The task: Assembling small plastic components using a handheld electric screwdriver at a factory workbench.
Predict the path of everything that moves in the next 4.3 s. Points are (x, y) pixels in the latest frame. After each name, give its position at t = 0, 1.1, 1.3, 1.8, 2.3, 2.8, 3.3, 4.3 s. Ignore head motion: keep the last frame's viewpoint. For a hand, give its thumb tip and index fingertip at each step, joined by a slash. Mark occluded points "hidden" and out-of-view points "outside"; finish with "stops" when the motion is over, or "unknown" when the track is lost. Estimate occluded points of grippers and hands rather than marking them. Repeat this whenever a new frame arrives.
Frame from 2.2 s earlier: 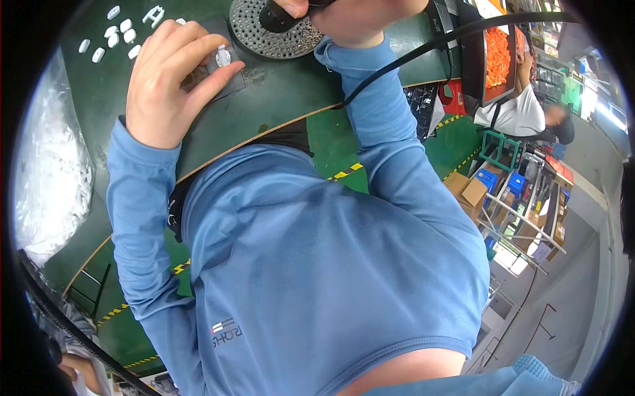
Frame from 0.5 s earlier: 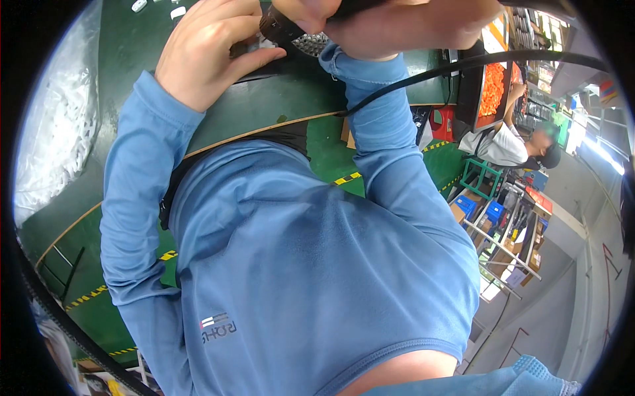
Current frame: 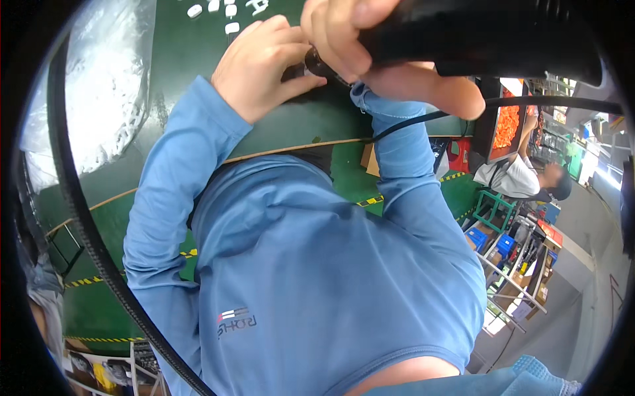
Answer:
black electric screwdriver: (456, 35) (412, 22) (396, 16) hidden hidden hidden hidden hidden
white plastic forked clip: hidden hidden hidden hidden hidden outside outside (313, 43)
small white plastic cap: hidden (268, 25) (268, 25) (278, 39) (289, 54) (300, 69) (298, 73) hidden
left hand: (316, 82)/(309, 61) outside outside outside outside outside outside (307, 55)/(316, 34)
right hand: (413, 45)/outside outside outside (262, 26)/(275, 12) (305, 13)/(313, 10) (312, 63)/(314, 53) (296, 71)/(308, 63) (312, 60)/(311, 44)

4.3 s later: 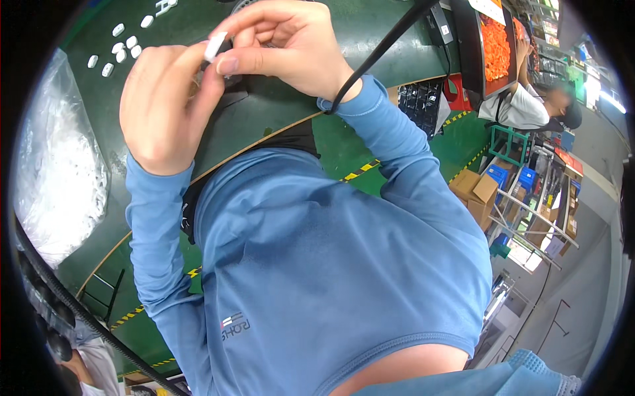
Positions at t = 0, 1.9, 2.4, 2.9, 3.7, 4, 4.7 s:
black electric screwdriver: hidden hidden (270, 18) (266, 21) (270, 29) (269, 31) (283, 24)
white plastic forked clip: (214, 47) (221, 70) (226, 68) stops
left hand: (217, 59)/(209, 39) (224, 78)/(216, 59) (228, 77)/(220, 57) (227, 76)/(219, 56) (230, 74)/(218, 54) stops

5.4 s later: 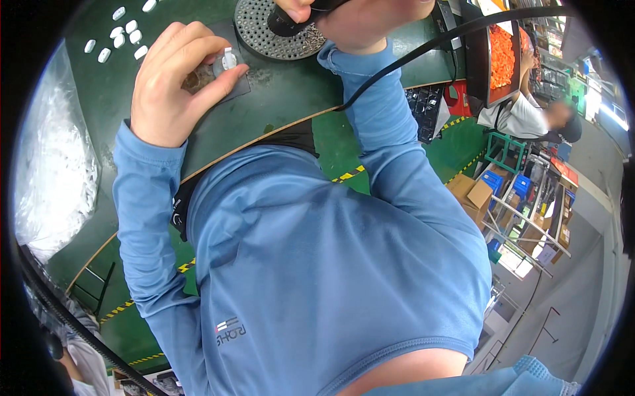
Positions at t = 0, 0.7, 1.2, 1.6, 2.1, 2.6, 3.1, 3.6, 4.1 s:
black electric screwdriver: (308, 12) (287, 11) (239, 15) (252, 11) outside outside outside outside outside
white plastic forked clip: (229, 58) (233, 57) (237, 58) hidden hidden hidden (238, 58) (170, 18) outside
left hand: (232, 70)/(223, 47) (237, 67)/(225, 47) (238, 63)/(229, 38) (235, 69)/(215, 60) (244, 75)/(223, 69) (250, 70)/(245, 45) (243, 70)/(246, 45) (152, 13)/(185, 8) outside

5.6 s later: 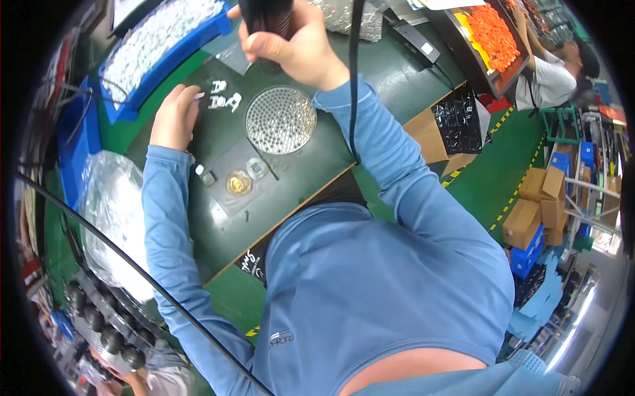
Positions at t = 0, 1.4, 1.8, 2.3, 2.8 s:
black electric screwdriver: (268, 18) (270, 15) (276, 57) (275, 56) (259, 24)
bunch of white plastic clip assemblies: (223, 97) (223, 97) (224, 95) (222, 90) (127, 51)
left hand: (195, 103)/(196, 90) (180, 78)/(174, 68) (242, 100)/(210, 64) (232, 86)/(218, 81) (138, 42)/(133, 43)
right hand: (233, 44)/(238, 8) (235, 38)/outside (238, 45)/(241, 11) (229, 37)/(241, 11) (235, 68)/(237, 17)

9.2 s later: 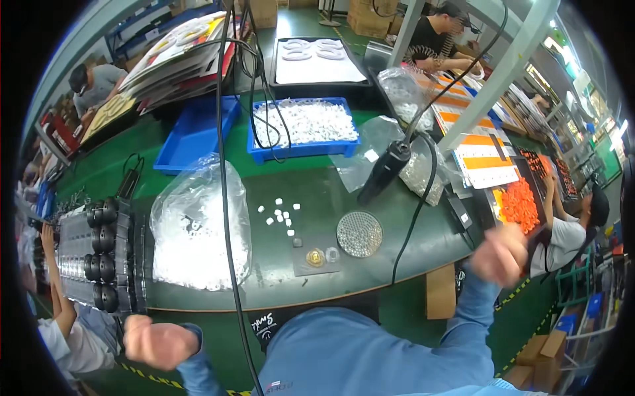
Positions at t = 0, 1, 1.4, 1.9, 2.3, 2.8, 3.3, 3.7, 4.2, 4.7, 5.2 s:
handful of white plastic parts: hidden hidden hidden hidden hidden hidden hidden hidden hidden (193, 234) (280, 165)
left hand: (163, 338)/(144, 334) (252, 329)/(253, 328) (237, 314)/(240, 315) (243, 228)/(242, 230) (231, 159)/(225, 161) (260, 272)/(255, 269) (272, 249)/(275, 236) (191, 228)/(191, 227) (197, 235)/(194, 215) (193, 234)/(187, 227) (263, 171)/(261, 165)
right hand: (492, 246)/(498, 247) (368, 185)/(370, 182) (377, 182)/(378, 177) (390, 183)/(391, 179) (390, 178)/(389, 175) (390, 183)/(390, 180) (382, 194)/(380, 188) (396, 198)/(394, 193) (365, 171)/(363, 165) (365, 176)/(363, 172) (373, 177)/(371, 172)

